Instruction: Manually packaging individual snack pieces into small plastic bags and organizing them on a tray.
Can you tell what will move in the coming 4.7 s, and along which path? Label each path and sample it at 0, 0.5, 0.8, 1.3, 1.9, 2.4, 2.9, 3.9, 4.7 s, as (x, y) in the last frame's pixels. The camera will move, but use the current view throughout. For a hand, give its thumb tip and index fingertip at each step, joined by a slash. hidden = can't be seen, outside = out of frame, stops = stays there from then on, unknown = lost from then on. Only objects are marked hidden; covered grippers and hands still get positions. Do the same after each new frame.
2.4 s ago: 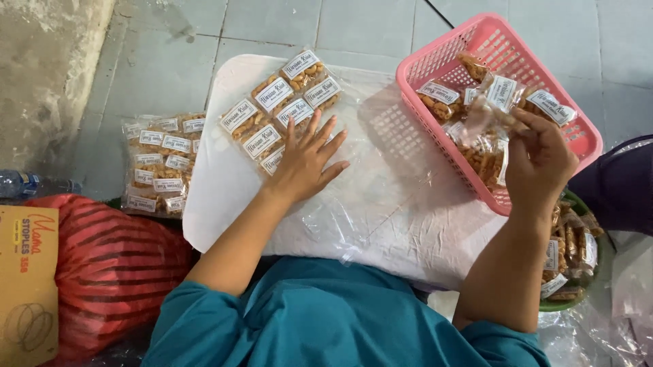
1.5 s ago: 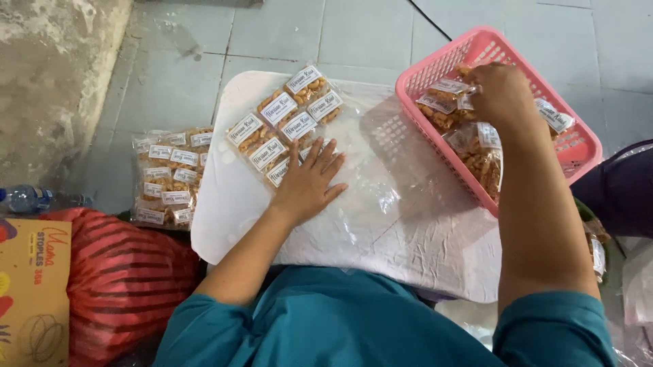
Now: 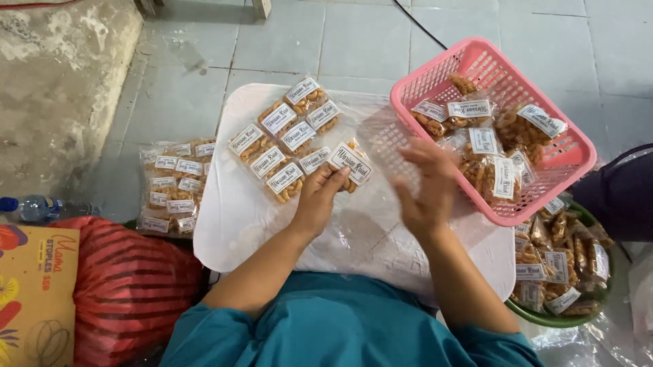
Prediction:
small labeled snack packet: (349, 167) (341, 168) (364, 191) (365, 200) (359, 182) (361, 187) (356, 184) (346, 182) (346, 184)
left hand: (344, 169)/(346, 181) (333, 174)/(342, 170) (358, 196)/(360, 205) (363, 205)/(357, 204) (366, 193)/(354, 189) (360, 188)/(354, 184) (358, 186)/(349, 177) (350, 180)/(344, 175) (352, 182)/(346, 175)
right hand: (399, 174)/(414, 147) outside (511, 199)/(505, 185) (370, 203)/(373, 194) (366, 174)/(370, 164) (366, 177)/(369, 165) (358, 184)/(362, 175) (349, 201)/(355, 177) (348, 201)/(355, 178)

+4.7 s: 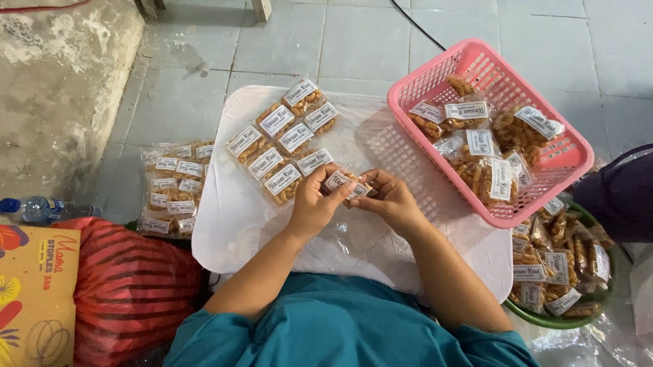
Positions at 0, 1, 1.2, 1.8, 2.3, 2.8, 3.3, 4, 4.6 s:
small labeled snack packet: (348, 187) (347, 187) (347, 188) (347, 190) (347, 191) (346, 191) (345, 188) (350, 193) (351, 200)
right hand: (349, 203)/(357, 180) (348, 203)/(354, 181) (347, 206)/(351, 181) (352, 196)/(352, 182) (353, 196)/(355, 182) (353, 196)/(355, 183) (355, 192)/(355, 176) (361, 182)/(358, 177) (358, 190)/(356, 177)

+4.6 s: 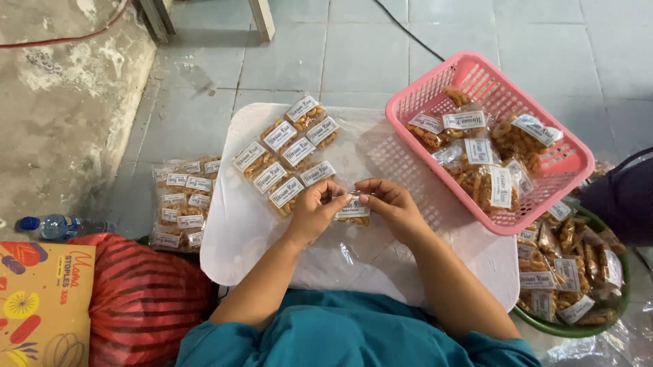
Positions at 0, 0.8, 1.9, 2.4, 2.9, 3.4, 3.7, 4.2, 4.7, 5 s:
small labeled snack packet: (352, 209) (352, 204) (350, 207) (348, 202) (348, 203) (352, 209) (350, 209) (353, 210) (347, 197) (353, 204)
right hand: (358, 199)/(356, 186) (358, 201)/(360, 178) (362, 198)/(362, 180) (362, 196)/(361, 173) (362, 195)/(360, 174) (363, 195)/(360, 177) (361, 199)/(360, 182) (360, 198)/(360, 185) (349, 223)/(347, 206) (362, 219)/(352, 216)

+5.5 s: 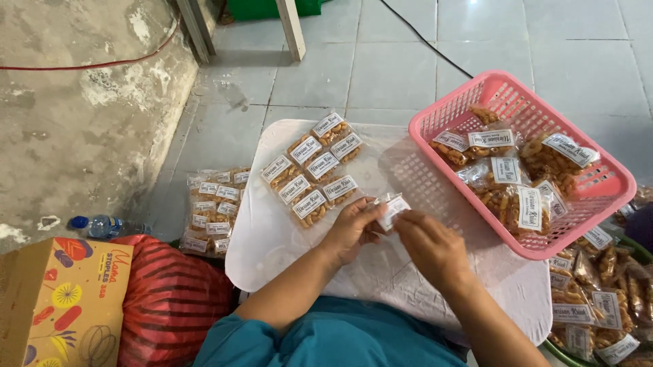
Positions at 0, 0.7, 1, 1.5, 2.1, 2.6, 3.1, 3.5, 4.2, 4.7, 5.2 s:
small labeled snack packet: (389, 214) (439, 192) (434, 172) (425, 203) (391, 206) (369, 180) (359, 181) (362, 179) (377, 190) (365, 180) (348, 167)
left hand: (382, 205)/(381, 203) (407, 253)/(405, 214) (400, 244)/(403, 213) (391, 228)/(397, 212) (388, 217)/(398, 203) (390, 219)/(402, 198) (390, 221)/(401, 197) (389, 221)/(401, 198) (390, 222)/(403, 198) (390, 223)/(404, 200) (394, 226)/(403, 202)
right hand: (401, 223)/(396, 224) (447, 201)/(455, 200) (434, 184)/(447, 184) (431, 219)/(428, 221) (405, 228)/(400, 224) (385, 215)/(380, 194) (384, 213)/(379, 191) (377, 206)/(377, 182) (396, 220)/(397, 214) (399, 220)/(394, 207) (364, 207)/(364, 182)

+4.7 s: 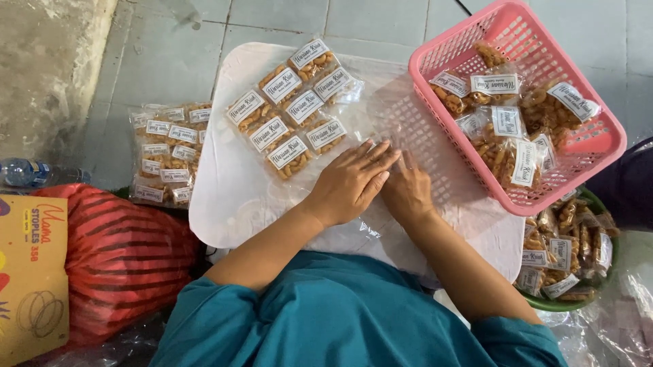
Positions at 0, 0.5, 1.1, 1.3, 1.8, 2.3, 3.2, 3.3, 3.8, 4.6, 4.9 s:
small labeled snack packet: (371, 128) (360, 112) (358, 105) (360, 103) stops
small labeled snack packet: (495, 89) (495, 89) (495, 89) (495, 89) (495, 89) (495, 89) (494, 89) (500, 89) (428, 107) (389, 152) (397, 160)
large clear bag of snack packets: (307, 123) (307, 123) (307, 121) (309, 119) (314, 114) (318, 115) (324, 113) stops
left hand: (384, 177)/(401, 150) (388, 181)/(400, 154) (355, 145)/(353, 111) (353, 148)/(354, 114) (351, 150)/(355, 115) (359, 144)/(361, 107) (393, 164)/(405, 92) (401, 170)/(414, 96) (411, 165)/(407, 81) (369, 167)/(369, 139) (371, 173)/(372, 151)
right hand: (388, 170)/(384, 156) (354, 157)/(355, 127) (346, 151)/(352, 117) (350, 163)/(354, 125) (331, 177)/(338, 141) (395, 236)/(380, 203) (486, 131)/(473, 73) (487, 113)/(476, 71) (443, 111)/(442, 85) (391, 180)/(423, 115) (413, 179)/(428, 131)

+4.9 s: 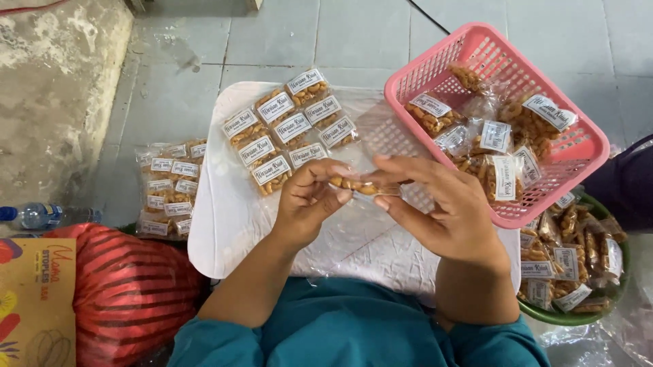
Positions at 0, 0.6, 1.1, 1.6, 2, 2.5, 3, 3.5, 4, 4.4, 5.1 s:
small labeled snack packet: (364, 185) (351, 195) (352, 198) (342, 173) (352, 177) (351, 182) (341, 181) (336, 181) (343, 183) (340, 183) (338, 184)
left hand: (346, 197)/(343, 177) (344, 201)/(337, 182) (340, 198)/(337, 155) (351, 202)/(356, 176) (352, 192)/(348, 157) (345, 191)/(343, 176) (349, 185)/(338, 169) (338, 174)/(327, 166) (335, 171)/(327, 169) (336, 173)/(329, 174) (340, 178)/(335, 169)
right hand: (380, 201)/(384, 157) (363, 238)/(365, 134) (381, 248)/(373, 178) (386, 191)/(383, 117) (355, 181)/(376, 105) (363, 171)/(377, 107) (355, 180)/(361, 125) (343, 190)/(344, 138) (336, 198)/(338, 178) (338, 201)/(339, 170) (345, 196)/(340, 170)

